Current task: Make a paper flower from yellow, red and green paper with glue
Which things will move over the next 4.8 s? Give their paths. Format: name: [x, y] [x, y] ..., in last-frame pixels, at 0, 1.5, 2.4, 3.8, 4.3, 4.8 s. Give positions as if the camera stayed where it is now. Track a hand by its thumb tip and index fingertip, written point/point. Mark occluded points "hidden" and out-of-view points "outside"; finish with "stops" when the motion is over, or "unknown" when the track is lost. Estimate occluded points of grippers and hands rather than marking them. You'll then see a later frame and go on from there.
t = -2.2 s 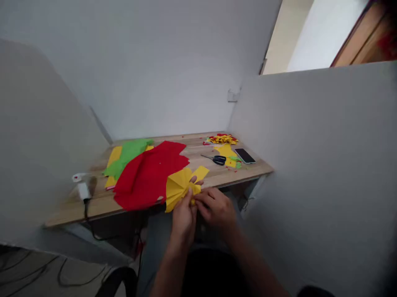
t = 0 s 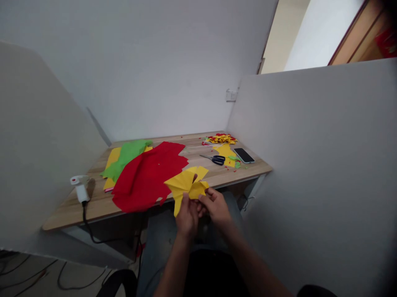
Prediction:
folded yellow paper: [186, 188] [200, 216] [197, 181] [193, 153] [191, 156] [190, 158]
right hand: [196, 193]/[198, 195] [202, 185]/[200, 192] [196, 165]/[198, 172] [192, 149]/[193, 149] [190, 155]/[191, 153] [192, 156]/[191, 157]

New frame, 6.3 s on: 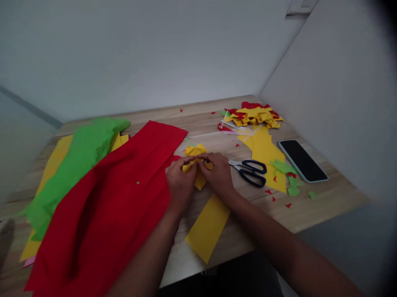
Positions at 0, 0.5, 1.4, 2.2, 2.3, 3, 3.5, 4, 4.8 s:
folded yellow paper: [197, 163] [197, 163] [196, 162] [190, 153] [186, 152] [197, 167] [201, 162] [195, 162] [195, 164]
left hand: [195, 162]/[194, 158] [195, 162]/[193, 157] [195, 162]/[193, 160] [182, 157]/[172, 151] [183, 157]/[173, 151] unknown
right hand: [200, 161]/[197, 159] [200, 161]/[198, 159] [200, 160]/[197, 157] [204, 155]/[210, 141] [202, 158]/[207, 142] [202, 158]/[206, 164] [208, 151]/[210, 160] [203, 160]/[208, 165] [203, 161]/[206, 168]

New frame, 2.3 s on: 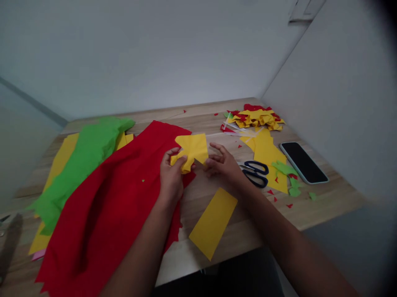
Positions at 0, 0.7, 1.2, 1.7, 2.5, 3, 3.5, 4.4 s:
folded yellow paper: [191, 152] [202, 166] [206, 161] [200, 161] [200, 163] [185, 156] [190, 154] [202, 151]
right hand: [207, 158]/[211, 142] [207, 157]/[210, 164] [212, 151]/[214, 160] [208, 159]/[212, 164] [208, 160]/[211, 167] [212, 150]/[213, 148] [198, 171]/[199, 157] [208, 159]/[210, 161]

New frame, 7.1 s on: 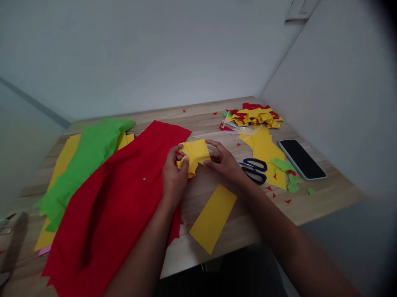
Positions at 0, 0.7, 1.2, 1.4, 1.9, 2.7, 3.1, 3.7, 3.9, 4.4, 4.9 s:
folded yellow paper: [195, 155] [203, 163] [202, 157] [201, 157] [200, 155] [202, 153] [204, 158] [197, 156] [192, 152] [198, 161] [198, 162]
left hand: [186, 158]/[182, 146] [195, 166]/[199, 166] [198, 168]/[203, 161] [192, 163]/[196, 162] [194, 163]/[196, 163] [194, 161]/[198, 159] [198, 162]/[199, 163] [194, 162]/[196, 161] [191, 160]/[194, 159] [196, 164]/[199, 162] [198, 165]/[200, 164]
right hand: [204, 162]/[203, 144] [205, 176]/[194, 169] [202, 166]/[199, 147] [203, 160]/[205, 159] [197, 164]/[202, 179] [199, 165]/[205, 176] [200, 166]/[200, 174] [217, 150]/[213, 160] [205, 159]/[207, 170] [198, 165]/[204, 168] [199, 165]/[200, 168]

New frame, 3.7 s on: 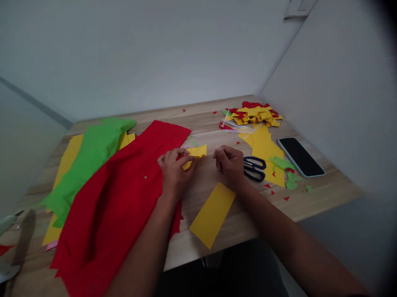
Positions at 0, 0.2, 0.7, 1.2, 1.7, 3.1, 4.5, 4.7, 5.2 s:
folded yellow paper: [196, 154] [191, 151] [197, 159] [197, 160] [198, 161] [207, 157] [201, 153] [202, 152] [200, 158]
left hand: [193, 160]/[195, 159] [190, 159]/[193, 158] [195, 163]/[198, 161] [197, 164]/[199, 163] [197, 165]/[199, 165] [205, 167]/[201, 162] [191, 153]/[191, 151] [193, 155]/[192, 158] [188, 154]/[181, 146]
right hand: [215, 148]/[211, 158] [203, 157]/[205, 169] [197, 163]/[202, 167] [198, 163]/[199, 166] [204, 155]/[205, 158] [215, 146]/[216, 152] [204, 157]/[206, 158] [204, 157]/[206, 159] [202, 159]/[205, 163]

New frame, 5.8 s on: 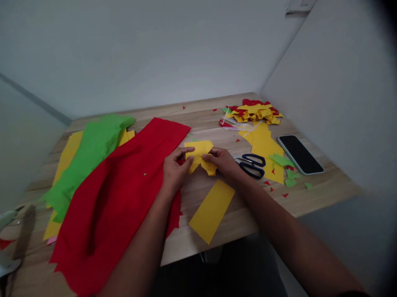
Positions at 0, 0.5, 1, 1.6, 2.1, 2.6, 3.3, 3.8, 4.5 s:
folded yellow paper: [200, 156] [202, 157] [203, 156] [203, 156] [203, 157] [203, 156] [200, 168] stops
left hand: [193, 157]/[195, 150] [196, 161]/[199, 153] [194, 158]/[197, 155] [194, 159]/[196, 156] [201, 164]/[202, 157] [198, 161]/[199, 155] [195, 163]/[198, 160] [194, 163]/[196, 161] [193, 161]/[194, 158]
right hand: [201, 157]/[201, 158] [203, 153]/[207, 159] [205, 152]/[210, 158] [206, 151]/[211, 157] [204, 153]/[209, 159] [204, 153]/[209, 159] [203, 159]/[210, 167] [202, 160]/[205, 166] [202, 159]/[203, 164]

